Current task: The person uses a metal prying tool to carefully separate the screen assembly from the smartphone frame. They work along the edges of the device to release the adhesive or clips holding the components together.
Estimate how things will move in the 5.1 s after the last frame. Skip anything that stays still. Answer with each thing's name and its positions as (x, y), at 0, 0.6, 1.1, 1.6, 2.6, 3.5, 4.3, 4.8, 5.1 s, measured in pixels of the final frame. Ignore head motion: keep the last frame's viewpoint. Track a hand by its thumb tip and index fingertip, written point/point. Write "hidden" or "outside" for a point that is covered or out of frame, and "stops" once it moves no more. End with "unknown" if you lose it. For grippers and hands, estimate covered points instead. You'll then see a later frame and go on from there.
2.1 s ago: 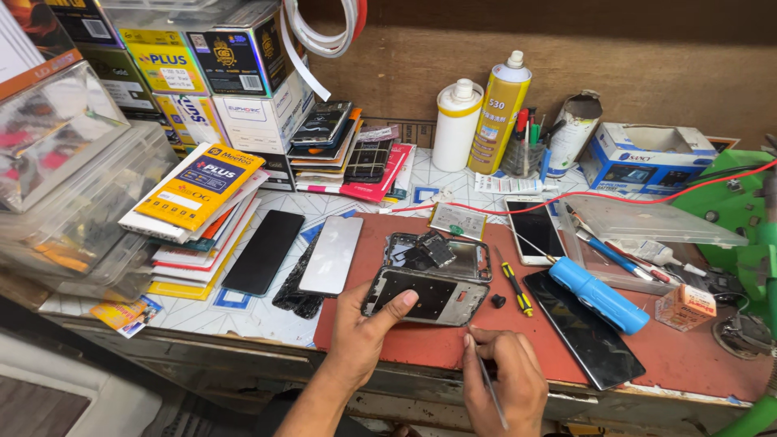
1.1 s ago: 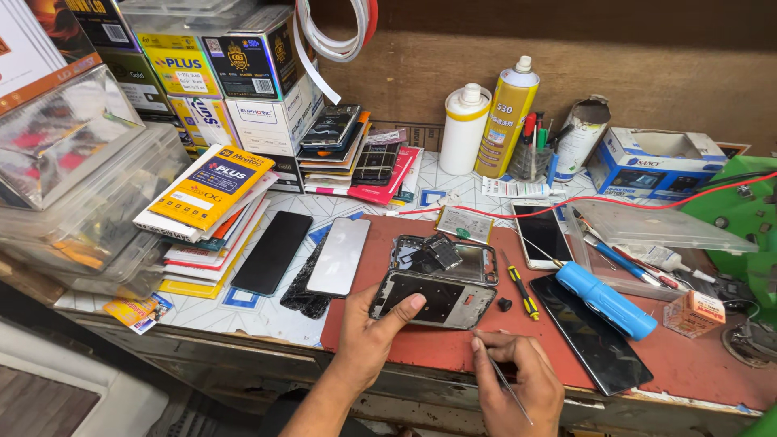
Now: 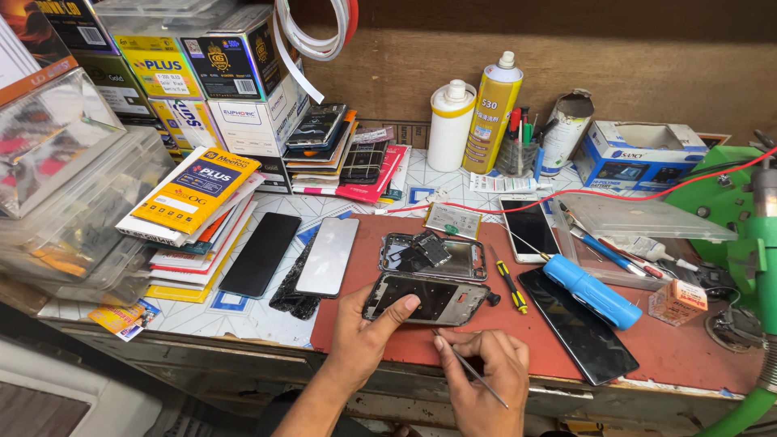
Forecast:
gray and black smartphone frame: (427, 301) (426, 304) (436, 310) (439, 312) stops
thin metal prying tool: (475, 373) (494, 379) (513, 379) (514, 378) (517, 376) (479, 381) (495, 383) (493, 384) (476, 383)
left hand: (413, 300)/(419, 294) (409, 307)/(414, 300) (424, 322)/(423, 297) (425, 322)/(423, 303) stops
right hand: (444, 345)/(461, 358) (467, 340)/(483, 357) (485, 337)/(500, 356) (490, 337)/(503, 358) (492, 333)/(504, 354) (463, 343)/(476, 358) (467, 339)/(482, 363) (464, 340)/(479, 363) (454, 341)/(469, 363)

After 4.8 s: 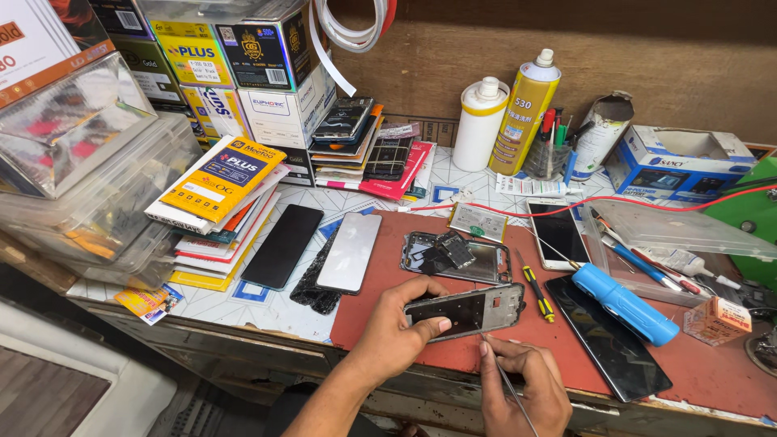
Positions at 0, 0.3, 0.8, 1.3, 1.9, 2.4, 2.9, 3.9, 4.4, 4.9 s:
thin metal prying tool: (512, 392) (495, 390) (464, 400) (488, 393) (472, 393) (488, 390) stops
right hand: (484, 345)/(499, 370) (473, 346)/(489, 370) (443, 354)/(457, 369) (461, 350)/(478, 370) (442, 358)/(459, 373) (459, 352)/(476, 368) (456, 351)/(473, 367) (460, 350)/(476, 369) stops

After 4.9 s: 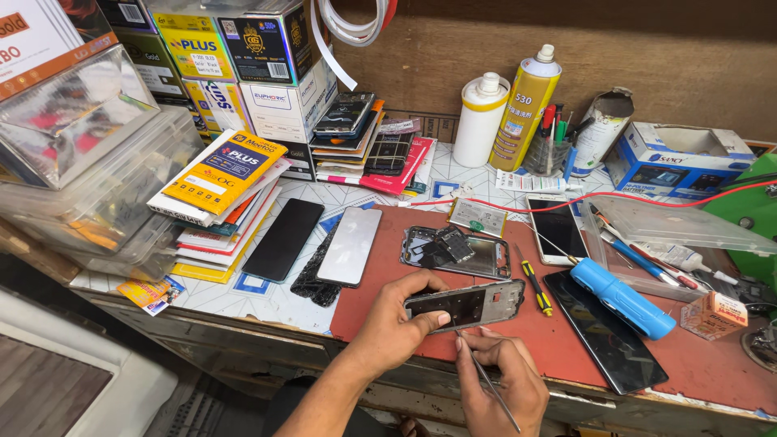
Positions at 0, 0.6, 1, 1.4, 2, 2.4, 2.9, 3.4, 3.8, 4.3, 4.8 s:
thin metal prying tool: (489, 382) (503, 381) (508, 377) (507, 376) (511, 374) (506, 377) (506, 377) (507, 377) stops
right hand: (461, 343)/(476, 360) (471, 337)/(486, 355) (475, 342)/(494, 359) (472, 343)/(489, 359) (479, 340)/(496, 357) (473, 343)/(489, 360) (474, 342)/(491, 360) (474, 341)/(490, 361) (474, 341)/(491, 360) (476, 341)/(492, 359) (481, 341)/(495, 359)

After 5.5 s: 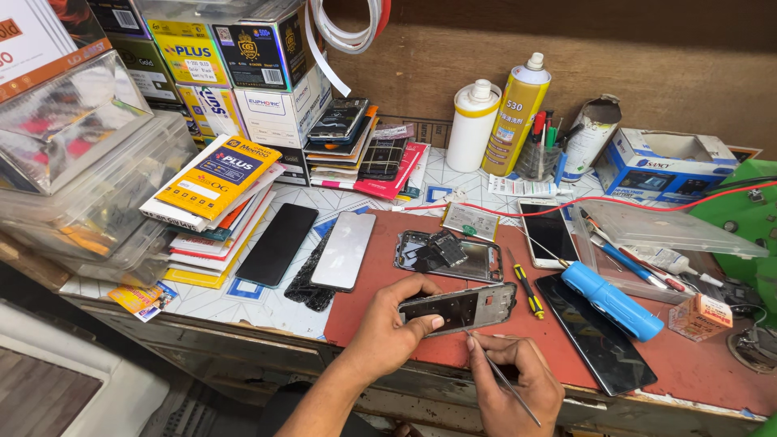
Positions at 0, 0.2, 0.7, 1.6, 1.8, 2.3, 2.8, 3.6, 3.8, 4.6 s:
thin metal prying tool: (505, 381) (503, 381) (493, 383) (509, 382) (508, 382) (516, 377) (514, 378) (508, 378) (524, 375) (527, 370)
right hand: (473, 343)/(489, 362) (473, 342)/(487, 361) (462, 346)/(480, 363) (482, 340)/(498, 360) (480, 341)/(497, 362) (489, 337)/(503, 355) (489, 337)/(505, 354) (494, 337)/(509, 355) (499, 333)/(514, 350) (505, 329)/(521, 343)

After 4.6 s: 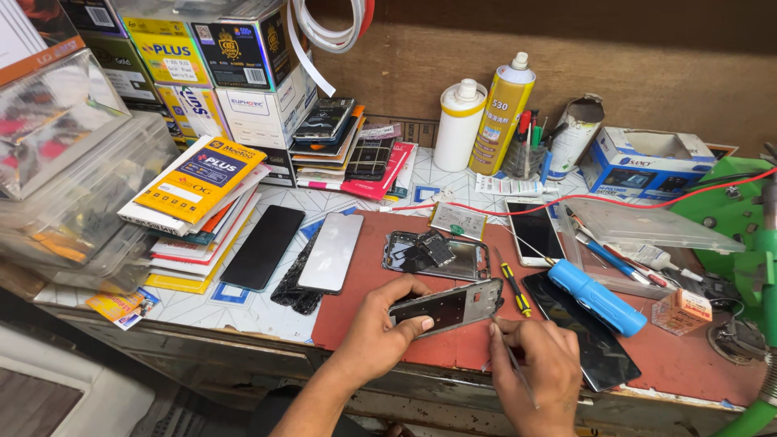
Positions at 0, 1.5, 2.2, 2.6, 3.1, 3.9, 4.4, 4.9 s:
gray and black smartphone frame: (447, 310) (451, 303) (438, 280) (441, 282) (430, 279) (436, 280) (435, 280) (421, 280)
thin metal prying tool: (516, 368) (446, 379) (479, 359) (473, 369) (475, 378) (476, 372) (453, 375) (443, 377)
left hand: (433, 323)/(433, 306) (423, 321)/(429, 297) (436, 287)/(428, 283) (439, 290)/(431, 285) (426, 288)/(418, 286) (432, 289)/(424, 286) (432, 288)/(422, 287) (422, 287)/(403, 291)
right hand: (493, 327)/(510, 341) (426, 359)/(434, 358) (450, 332)/(466, 339) (442, 336)/(457, 342) (444, 342)/(459, 351) (440, 341)/(455, 354) (430, 347)/(443, 354) (427, 345)/(438, 351)

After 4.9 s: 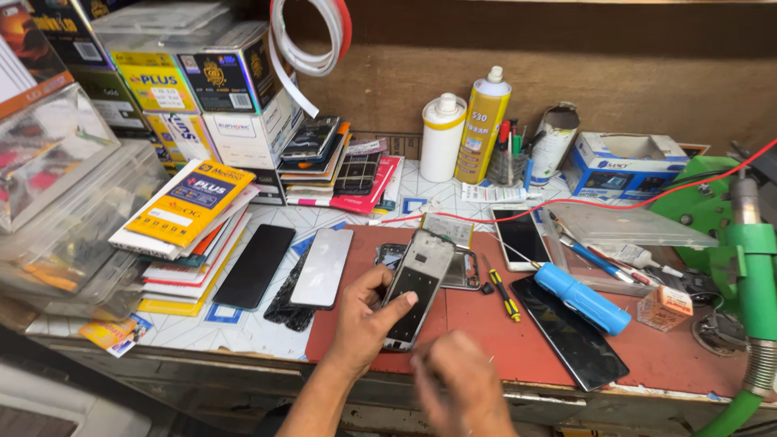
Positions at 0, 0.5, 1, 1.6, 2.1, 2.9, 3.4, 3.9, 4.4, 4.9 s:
gray and black smartphone frame: (413, 290) (405, 293) (380, 301) (384, 301) (385, 299) stops
thin metal prying tool: (438, 386) (438, 386) (436, 388) (449, 385) (444, 390) (449, 382) (453, 382) (452, 383) (449, 387) (453, 381)
left hand: (414, 297)/(396, 302) (408, 303)/(415, 291) (394, 303)/(406, 277) (407, 299)/(411, 281) (408, 292)/(410, 278) stops

